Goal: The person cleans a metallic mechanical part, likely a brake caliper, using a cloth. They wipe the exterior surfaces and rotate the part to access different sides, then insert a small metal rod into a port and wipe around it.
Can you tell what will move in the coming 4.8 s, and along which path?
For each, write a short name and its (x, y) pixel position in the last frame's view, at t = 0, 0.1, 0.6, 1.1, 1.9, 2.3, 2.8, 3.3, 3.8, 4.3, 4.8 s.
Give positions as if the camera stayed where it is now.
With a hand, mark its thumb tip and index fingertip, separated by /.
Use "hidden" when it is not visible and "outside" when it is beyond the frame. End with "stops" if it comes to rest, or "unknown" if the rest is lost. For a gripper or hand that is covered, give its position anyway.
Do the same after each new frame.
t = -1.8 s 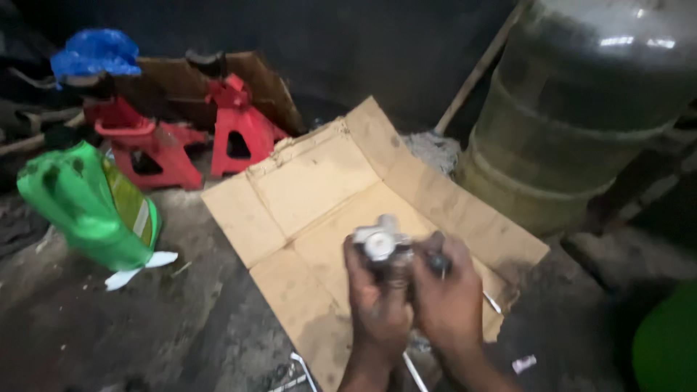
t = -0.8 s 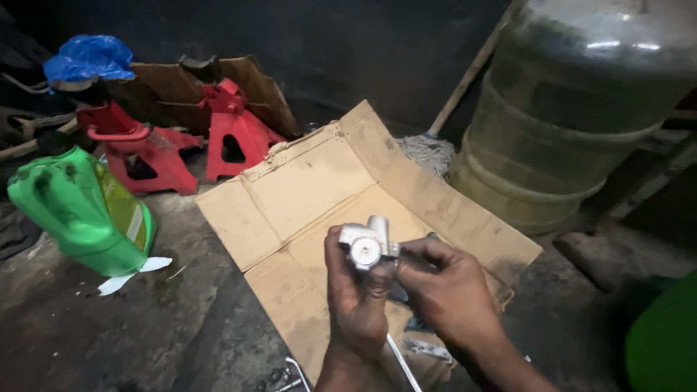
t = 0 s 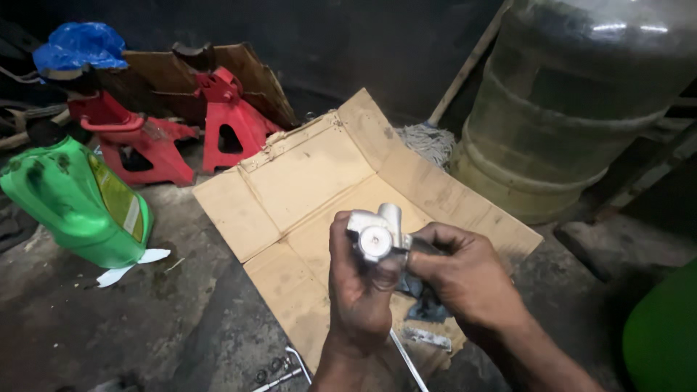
silver metal brake cylinder: (379, 241) (380, 246) (322, 238) (332, 259) (350, 256) (347, 252) (347, 252) (348, 251) (324, 262) (335, 251) (376, 271)
blue cloth rag: (423, 303) (423, 303) (423, 303) (423, 303) (423, 303) (423, 303) (423, 303) (423, 303) (423, 303) (349, 308) (382, 324)
flat metal scraper blade: (428, 339) (428, 339) hidden hidden (376, 278) (372, 284) (377, 276) (379, 281) (456, 272) (401, 248) (410, 252)
green and reddish sandpaper piece: hidden hidden (357, 342) (317, 380) stops
left hand: (391, 263)/(372, 218) (389, 262)/(374, 221) (307, 230)/(314, 209) (291, 241)/(331, 243) (330, 239)/(350, 252) (329, 238)/(348, 250) (326, 241)/(350, 245) (327, 240)/(348, 245) (287, 238)/(323, 235) (313, 244)/(340, 238) (359, 263)/(373, 258)
right hand: (406, 261)/(405, 257) (407, 247)/(406, 245) (376, 321)/(374, 304) (402, 320)/(413, 316) (371, 281)/(369, 257) (371, 290)/(367, 268) (374, 277)/(373, 259) (370, 292)/(372, 269) (451, 283)/(462, 289) (382, 255)/(383, 272) (384, 258)/(389, 255)

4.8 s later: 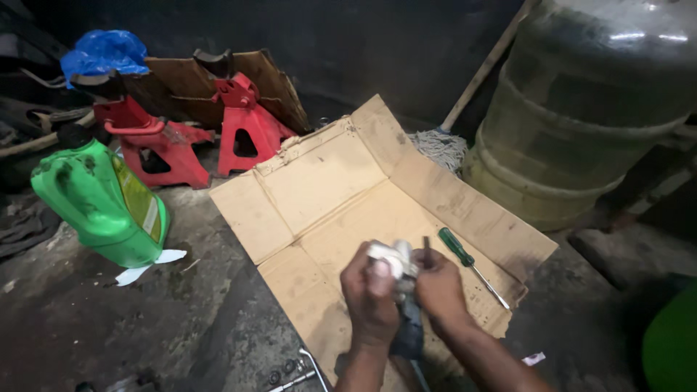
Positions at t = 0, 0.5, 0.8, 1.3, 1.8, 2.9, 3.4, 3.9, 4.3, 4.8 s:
silver metal brake cylinder: (396, 270) (357, 260) (352, 258) (344, 255) (337, 271) (362, 250) (357, 254) (349, 257) (338, 259) (325, 268)
blue cloth rag: (408, 321) (378, 312) (364, 308) (384, 307) (396, 326) stops
flat metal scraper blade: (427, 253) (406, 266) (394, 270) (385, 274) hidden (390, 264) (401, 259) (410, 246) (391, 270) (422, 245)
left hand: (380, 262)/(393, 258) (329, 249)/(355, 244) (321, 246)/(351, 244) (308, 240)/(342, 244) (259, 219)/(317, 220) (328, 224)/(370, 223) (319, 222)/(365, 221) (299, 222)/(351, 213) (260, 234)/(331, 235) (236, 250)/(300, 244)
right hand: (401, 259)/(406, 255) (381, 277)/(380, 276) (377, 271)/(376, 267) (370, 281)/(371, 270) (477, 199)/(461, 220) (413, 278)/(383, 262) (415, 255)/(401, 252) (408, 247)/(400, 240) (391, 286)/(384, 265) (436, 239)/(425, 240)

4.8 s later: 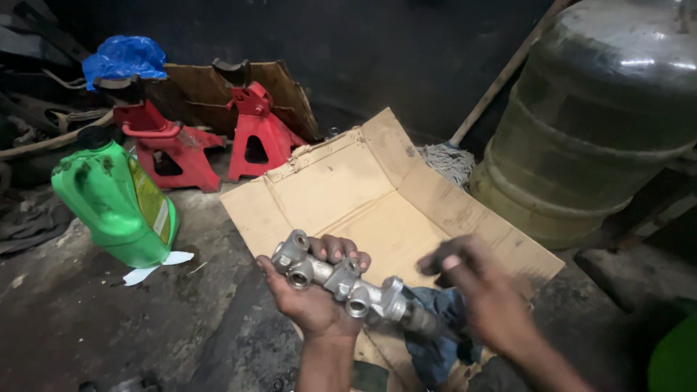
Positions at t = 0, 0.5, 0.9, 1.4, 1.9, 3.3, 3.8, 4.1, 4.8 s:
silver metal brake cylinder: (340, 283) (387, 252) (370, 254) (372, 251) (373, 264) (391, 251) (395, 257) (393, 258) (391, 251)
flat metal scraper blade: (433, 264) (439, 251) (443, 242) (452, 257) (435, 259) (427, 272) (416, 280) (421, 279) (408, 284)
left hand: (255, 261)/(317, 258) (352, 246)/(375, 215) (342, 242)/(372, 239) (355, 241)/(370, 231) (336, 249)/(377, 245) (371, 240)/(383, 221) (371, 245)/(391, 229) (373, 245)/(383, 226) (369, 250)/(377, 228)
right hand: (448, 259)/(437, 259) (434, 293)/(421, 299) (450, 251)/(448, 246) (470, 265)/(431, 234) (437, 262)/(421, 257) (418, 287)/(417, 282) (408, 295)/(405, 279) (421, 292)/(423, 283) (406, 290)/(420, 289)

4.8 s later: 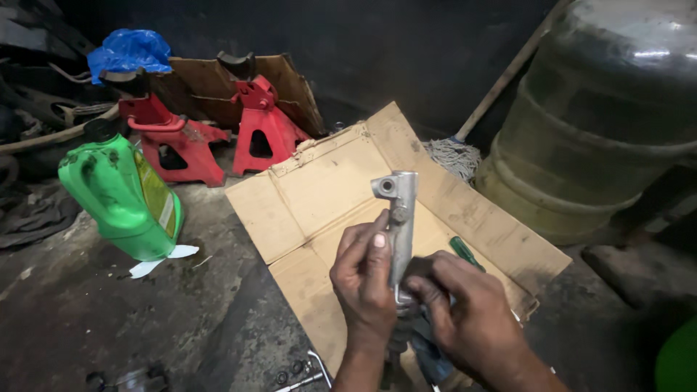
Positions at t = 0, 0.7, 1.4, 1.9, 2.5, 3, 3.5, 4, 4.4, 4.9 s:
silver metal brake cylinder: (401, 240) (367, 238) (334, 232) (353, 233) (356, 235) (328, 240) (358, 232) (378, 235) (378, 229) (379, 227)
blue cloth rag: (431, 354) (431, 354) (446, 307) (403, 306) (424, 257) (473, 290) stops
flat metal scraper blade: (418, 272) (465, 256) (467, 264) (470, 270) hidden hidden hidden hidden hidden hidden
green and reddish sandpaper piece: (381, 368) (381, 368) (381, 368) (381, 368) (381, 368) (381, 368) (445, 245) (405, 262) hidden hidden
left hand: (379, 239)/(387, 217) (330, 233)/(345, 209) (303, 233)/(330, 209) (350, 237)/(352, 217) (390, 252)/(380, 237) (341, 240)/(332, 222) (383, 248)/(356, 219) (404, 251)/(378, 235) (404, 243)/(377, 231) (402, 252)/(373, 233)
right hand: (416, 279)/(430, 278) (471, 275)/(456, 253) (484, 289)/(494, 289) (407, 303)/(390, 281) (422, 266)/(417, 245) (421, 326)/(423, 298) (435, 268)/(427, 251) (400, 330)/(404, 279) (409, 328)/(407, 269) (394, 322)/(401, 265)

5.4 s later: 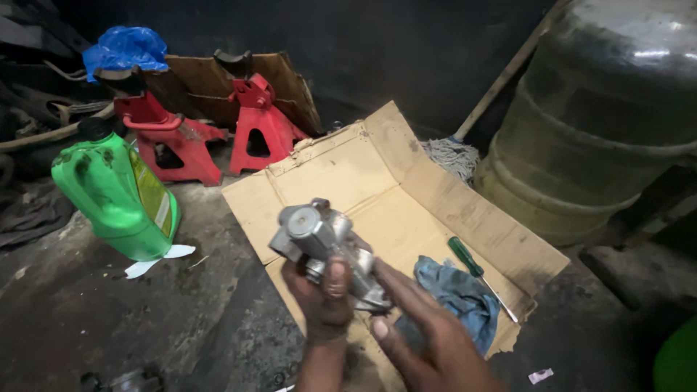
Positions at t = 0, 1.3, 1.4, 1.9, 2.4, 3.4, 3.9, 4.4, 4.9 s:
silver metal brake cylinder: (329, 250) (311, 249) (305, 247) (309, 246) (315, 251) (307, 254) (301, 251) (304, 258) (296, 252)
green and reddish sandpaper piece: hidden (414, 240) (374, 263) (376, 260) (399, 246) (387, 296) (377, 287) (376, 280) (414, 253)
left hand: (343, 263)/(326, 221) (298, 228)/(291, 223) (327, 225)/(297, 216) (334, 223)/(302, 216) (329, 230)/(294, 215) (331, 238)/(303, 226) (325, 241)/(314, 230) (332, 244)/(311, 230) (311, 238)/(295, 226)
right hand: (381, 316)/(381, 263) (419, 294)/(419, 243) (382, 291)/(391, 242) (384, 294)/(388, 244) (407, 255)/(389, 248) (388, 306)/(378, 275) (398, 319)/(390, 275) (381, 304)/(382, 255) (421, 284)/(401, 253)

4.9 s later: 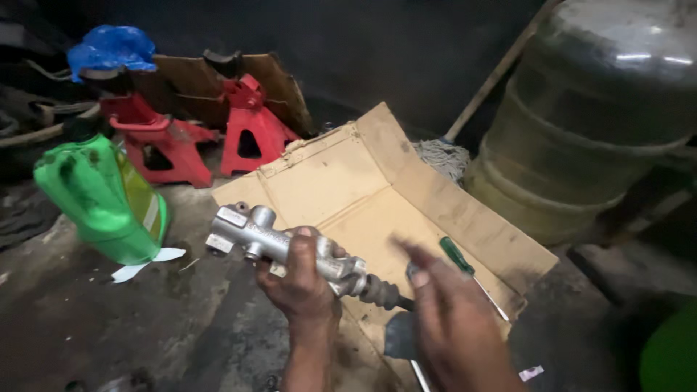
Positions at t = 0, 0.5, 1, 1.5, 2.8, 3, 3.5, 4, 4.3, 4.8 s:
silver metal brake cylinder: (289, 249) (295, 247) (291, 256) (305, 255) (299, 248) (301, 245) (341, 229) (391, 239) (368, 247) (369, 248)
green and reddish sandpaper piece: (405, 248) (357, 278) (447, 241) (363, 287) (408, 265) (370, 280) (403, 290) (424, 293) (424, 311) (417, 321)
left hand: (303, 234)/(288, 223) (323, 238)/(321, 229) (290, 252)/(301, 236) (318, 253)/(325, 235) (314, 231)/(309, 225) (321, 233)/(316, 224) (383, 231)/(364, 222) (412, 255)/(390, 234) (392, 248)/(377, 227) (387, 251)/(379, 226)
right hand: (413, 279)/(394, 249) (382, 302)/(375, 265) (459, 242)/(453, 238) (374, 323)/(357, 302) (408, 272)/(392, 260) (404, 286)/(395, 263) (385, 299)/(384, 276) (398, 311)/(401, 295) (404, 334)/(391, 308) (400, 337)/(406, 321)

